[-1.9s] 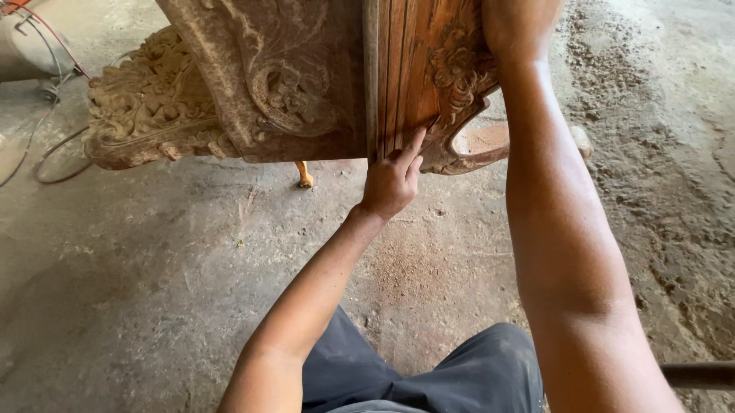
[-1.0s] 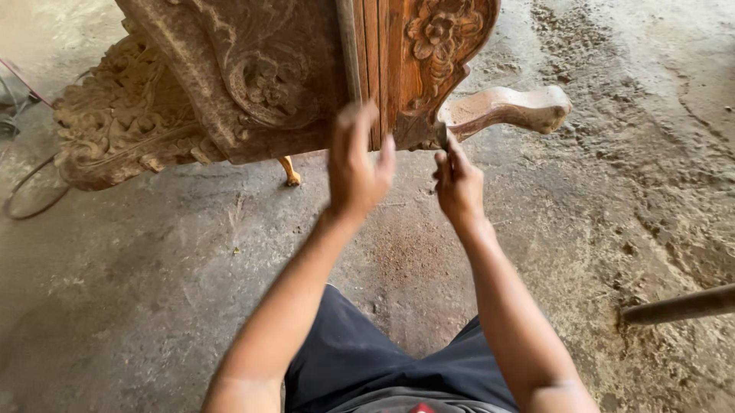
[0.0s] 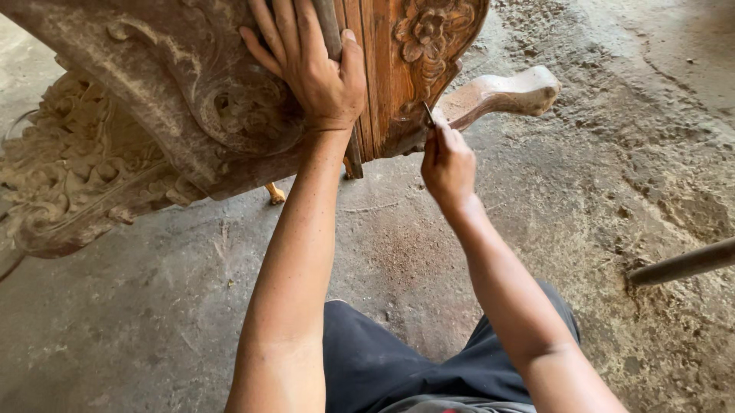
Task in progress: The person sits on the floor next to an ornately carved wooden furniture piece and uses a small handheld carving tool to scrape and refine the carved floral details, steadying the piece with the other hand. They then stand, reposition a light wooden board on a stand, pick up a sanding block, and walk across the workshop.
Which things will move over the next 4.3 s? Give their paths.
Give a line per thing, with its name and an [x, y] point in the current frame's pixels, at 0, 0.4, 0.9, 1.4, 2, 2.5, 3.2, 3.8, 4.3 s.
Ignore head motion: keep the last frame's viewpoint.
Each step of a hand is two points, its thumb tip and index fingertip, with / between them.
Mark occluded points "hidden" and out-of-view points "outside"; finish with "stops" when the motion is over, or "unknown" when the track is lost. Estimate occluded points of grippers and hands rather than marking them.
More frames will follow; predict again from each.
small metal carving chisel: [433, 123] [413, 148] [429, 121] [412, 149] [429, 133] [439, 114] [431, 98] [433, 67] [434, 78]
right hand: [438, 132]/[439, 117] [425, 149]/[425, 134] [422, 155]/[422, 121] [418, 151]/[418, 126] [436, 145]/[429, 115] [450, 123]/[447, 87] [436, 108]/[435, 60] [446, 95]/[441, 40] [432, 90]/[428, 35]

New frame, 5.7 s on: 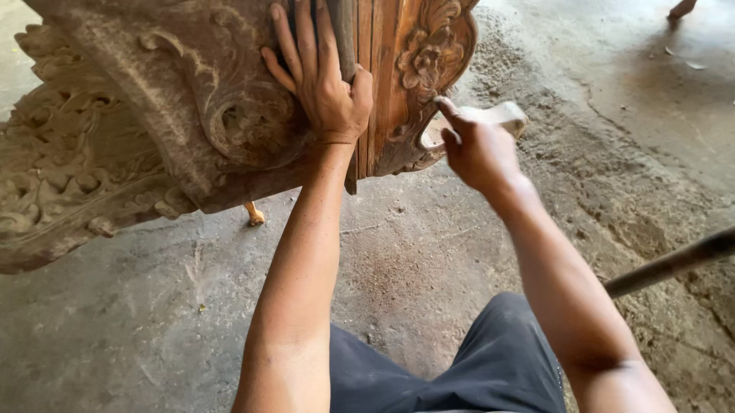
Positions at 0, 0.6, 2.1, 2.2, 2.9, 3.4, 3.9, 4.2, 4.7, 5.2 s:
small metal carving chisel: [450, 120] [486, 75] [487, 77] [489, 73] [478, 64] [458, 109] [441, 95] [425, 234] [416, 237] [452, 192]
left hand: [352, 64]/[320, 5] [354, 66]/[320, 5] [358, 67]/[327, 9] [357, 67]/[326, 9] [359, 67]/[329, 13] [356, 67]/[325, 13] [350, 67]/[317, 4] [347, 73]/[312, 18] [388, 256]/[384, 253] [353, 9]/outside
right hand: [453, 109]/[447, 73] [477, 88]/[475, 54] [494, 77]/[478, 66] [498, 79]/[478, 70] [487, 74]/[472, 53] [459, 112]/[451, 92] [454, 111]/[447, 85] [417, 237]/[414, 218] [410, 249]/[419, 225] [444, 195]/[447, 168]

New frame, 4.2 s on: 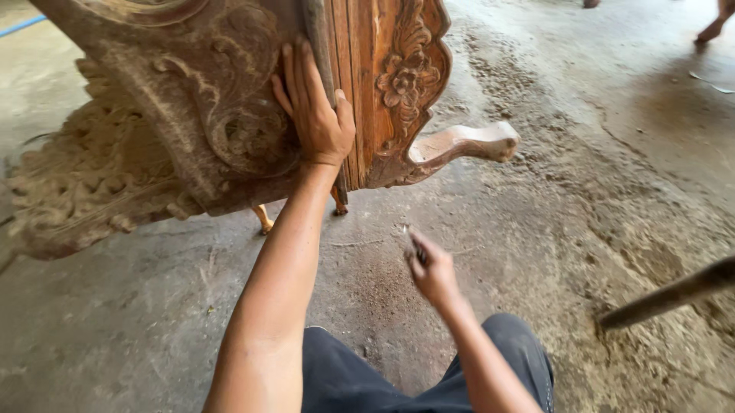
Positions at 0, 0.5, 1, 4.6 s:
small metal carving chisel: [417, 247] [410, 249] [442, 206] [455, 14]
left hand: [338, 93]/[305, 46] [382, 267]/[380, 264] [340, 38]/outside unknown
right hand: [409, 249]/[407, 230] [403, 261]/[414, 238] [434, 208]/[436, 183] [467, 56]/[465, 6]

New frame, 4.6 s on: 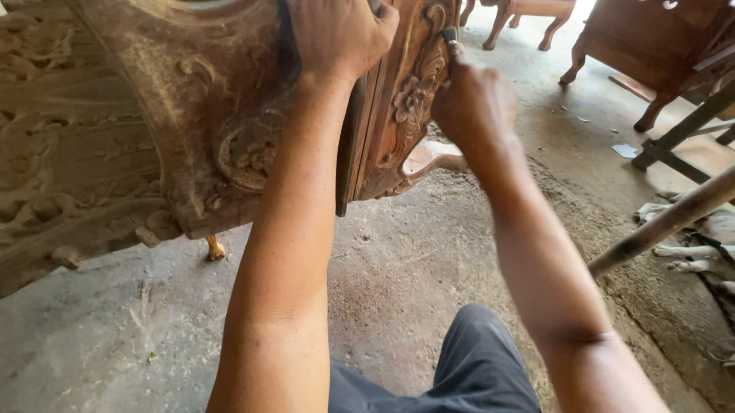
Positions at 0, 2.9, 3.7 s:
small metal carving chisel: [452, 48] [441, 128] [465, 159]
right hand: [463, 84]/[459, 43] [445, 157]/[454, 124] [442, 182]/[463, 135]

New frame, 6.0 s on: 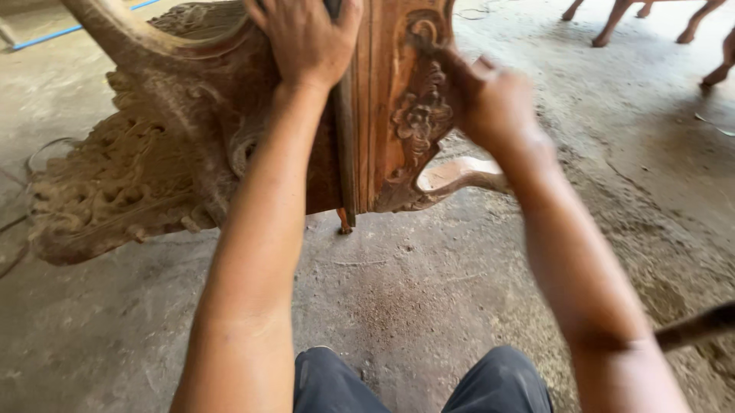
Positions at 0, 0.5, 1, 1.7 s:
small metal carving chisel: [434, 57] [417, 90] [435, 68] [439, 54]
right hand: [444, 74]/[436, 57] [415, 107]/[427, 81] [415, 80]/[441, 45] [405, 69]/[428, 30]

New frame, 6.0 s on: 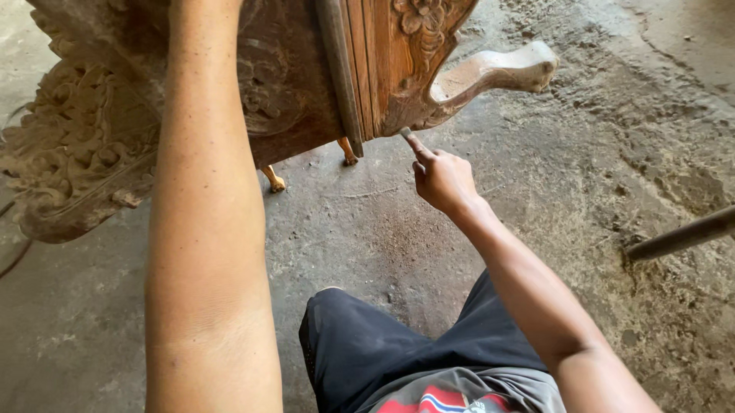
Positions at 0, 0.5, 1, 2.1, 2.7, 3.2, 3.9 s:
small metal carving chisel: [412, 143] [409, 217] [404, 211] [393, 244] [483, 171] [495, 146] [547, 109]
right hand: [419, 164]/[405, 126] [406, 232]/[407, 205] [402, 224]/[403, 200] [398, 242]/[389, 217] [459, 157]/[468, 154] [466, 151]/[492, 122] [531, 80]/[540, 78]

